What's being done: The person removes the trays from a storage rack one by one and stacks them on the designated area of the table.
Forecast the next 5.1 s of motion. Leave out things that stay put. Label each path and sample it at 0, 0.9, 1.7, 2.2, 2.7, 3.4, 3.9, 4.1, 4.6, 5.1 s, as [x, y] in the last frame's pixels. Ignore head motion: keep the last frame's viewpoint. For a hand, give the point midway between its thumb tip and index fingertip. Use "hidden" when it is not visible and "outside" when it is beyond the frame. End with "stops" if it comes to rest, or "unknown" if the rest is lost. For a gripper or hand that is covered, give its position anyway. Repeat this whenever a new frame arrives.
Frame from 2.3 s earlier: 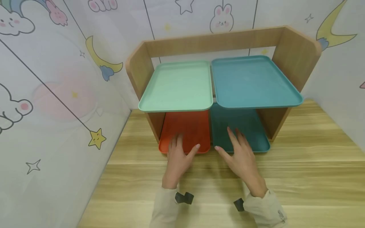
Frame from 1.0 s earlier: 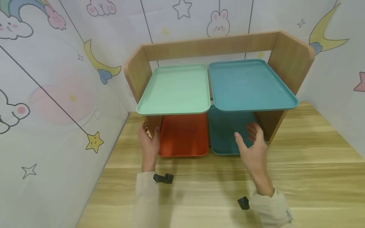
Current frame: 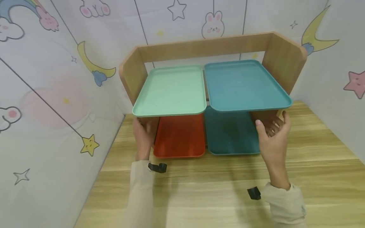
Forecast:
large teal-blue tray: [243, 84] [243, 84] [243, 85] [244, 86] [244, 86] [247, 89] [244, 90] [242, 90] [232, 96] [227, 103]
right hand: [266, 116] [277, 100] [276, 100] [279, 102] [282, 104] [290, 108] [290, 107] [289, 106] [282, 106] [281, 108]

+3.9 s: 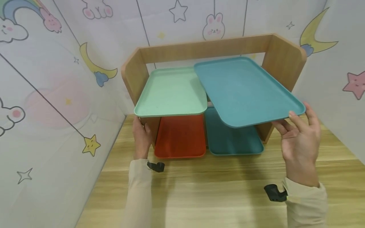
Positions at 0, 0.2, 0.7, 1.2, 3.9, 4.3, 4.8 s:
large teal-blue tray: [245, 90] [243, 90] [233, 96] [228, 103] [210, 167] [212, 173] [213, 178]
right hand: [290, 107] [289, 106] [282, 106] [281, 108] [266, 130] [263, 134] [257, 138]

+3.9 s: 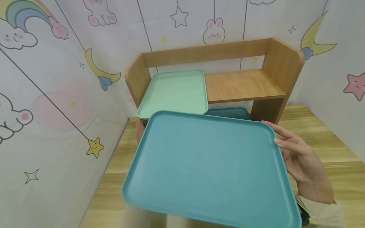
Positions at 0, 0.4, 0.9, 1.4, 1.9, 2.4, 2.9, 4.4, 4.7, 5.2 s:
large teal-blue tray: [211, 168] [212, 174] [213, 179] [216, 181] [219, 183] [221, 185] [221, 187] [215, 193] stops
right hand: [265, 131] [262, 134] [257, 139] [256, 142] [257, 145] [258, 147] [255, 150] [245, 158] [244, 159] [243, 162]

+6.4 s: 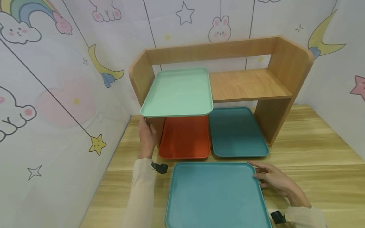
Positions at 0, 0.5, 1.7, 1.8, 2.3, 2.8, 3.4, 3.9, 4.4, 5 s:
right hand: [245, 166] [246, 166] [244, 166] [244, 166] [244, 166] [245, 156] [251, 137] [247, 125] [238, 115] [225, 106]

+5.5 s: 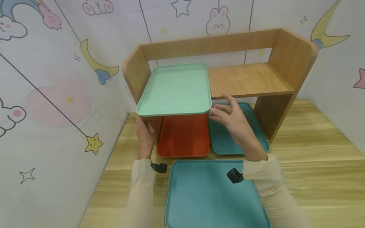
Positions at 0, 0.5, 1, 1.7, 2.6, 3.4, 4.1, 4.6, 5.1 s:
mint green tray: [177, 88] [177, 88] [177, 88] [177, 88] [178, 88] [189, 85] [200, 89] [200, 95] [199, 107]
right hand: [214, 101] [204, 101] [204, 101] [203, 101] [205, 100] [223, 100] [238, 107] [246, 111] [251, 118]

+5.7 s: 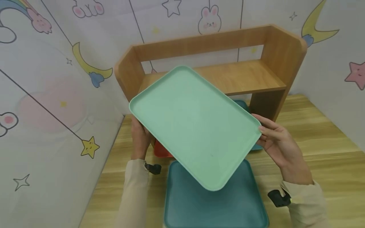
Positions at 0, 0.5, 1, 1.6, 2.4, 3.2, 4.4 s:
mint green tray: [195, 124] [200, 139] [202, 156] [211, 173] [216, 184] [215, 190] [215, 192]
right hand: [252, 121] [255, 127] [252, 133] [254, 141] [251, 148] [243, 151] [242, 155]

